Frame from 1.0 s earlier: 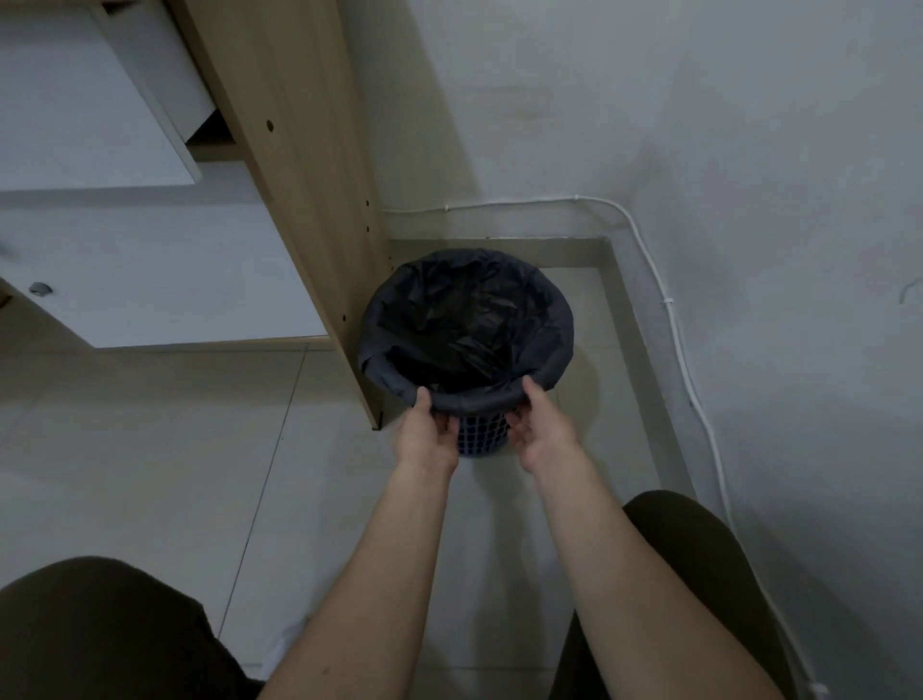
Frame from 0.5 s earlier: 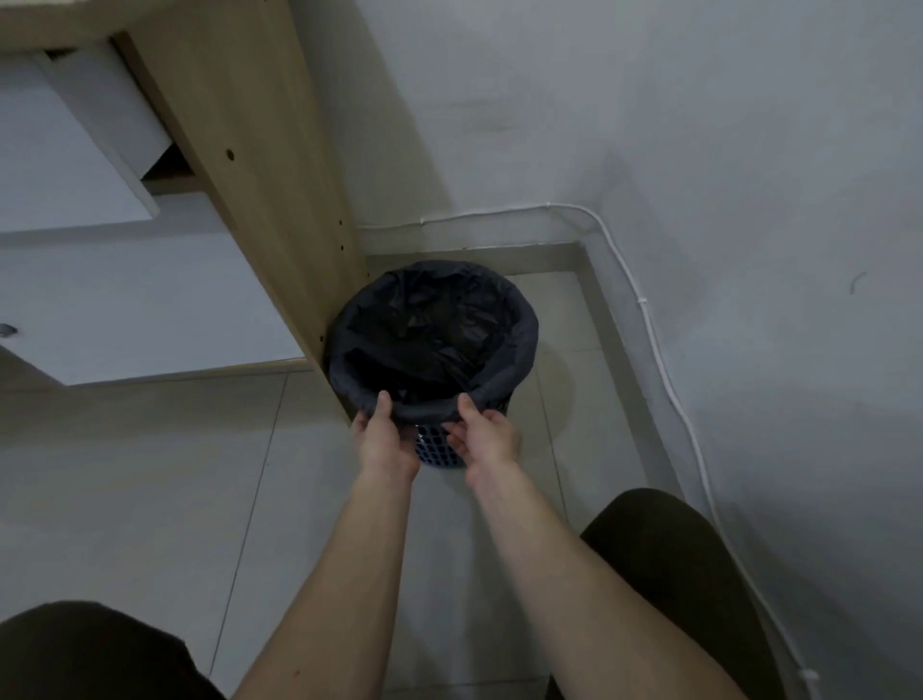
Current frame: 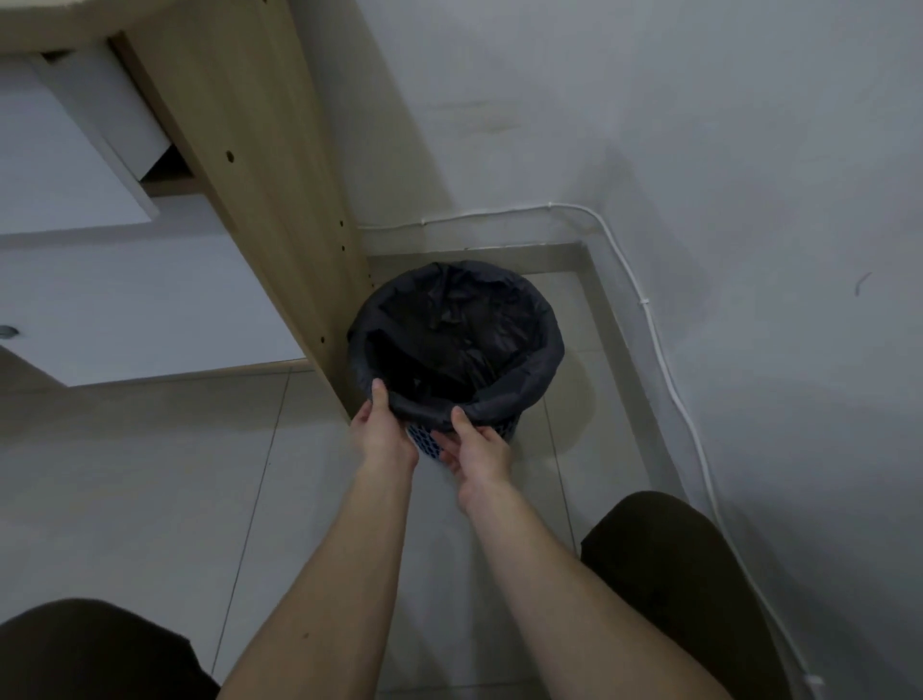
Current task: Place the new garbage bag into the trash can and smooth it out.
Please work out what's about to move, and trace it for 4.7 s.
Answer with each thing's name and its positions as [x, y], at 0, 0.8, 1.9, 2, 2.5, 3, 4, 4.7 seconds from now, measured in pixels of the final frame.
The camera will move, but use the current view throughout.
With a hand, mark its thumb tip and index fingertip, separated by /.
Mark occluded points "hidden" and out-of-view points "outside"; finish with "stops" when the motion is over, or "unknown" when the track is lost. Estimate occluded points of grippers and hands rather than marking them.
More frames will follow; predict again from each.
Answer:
black garbage bag: [456, 342] [469, 339] [468, 346] [467, 346] [466, 345] [468, 344] [467, 336] [459, 320]
blue perforated plastic trash can: [457, 377] [470, 377] [468, 379] [466, 379] [467, 378] [469, 377] [468, 375] [459, 356]
left hand: [380, 381]/[384, 387] [389, 368]/[376, 364] [401, 422]/[410, 410] [405, 421]/[416, 410] [416, 413]/[425, 405] [428, 427]/[430, 413] [422, 391]/[439, 396] [417, 379]/[414, 388]
right hand: [450, 412]/[449, 419] [538, 363]/[542, 371] [515, 418]/[512, 410] [513, 414]/[505, 409] [514, 411]/[507, 403] [501, 421]/[501, 413] [495, 390]/[490, 398] [485, 378]/[482, 388]

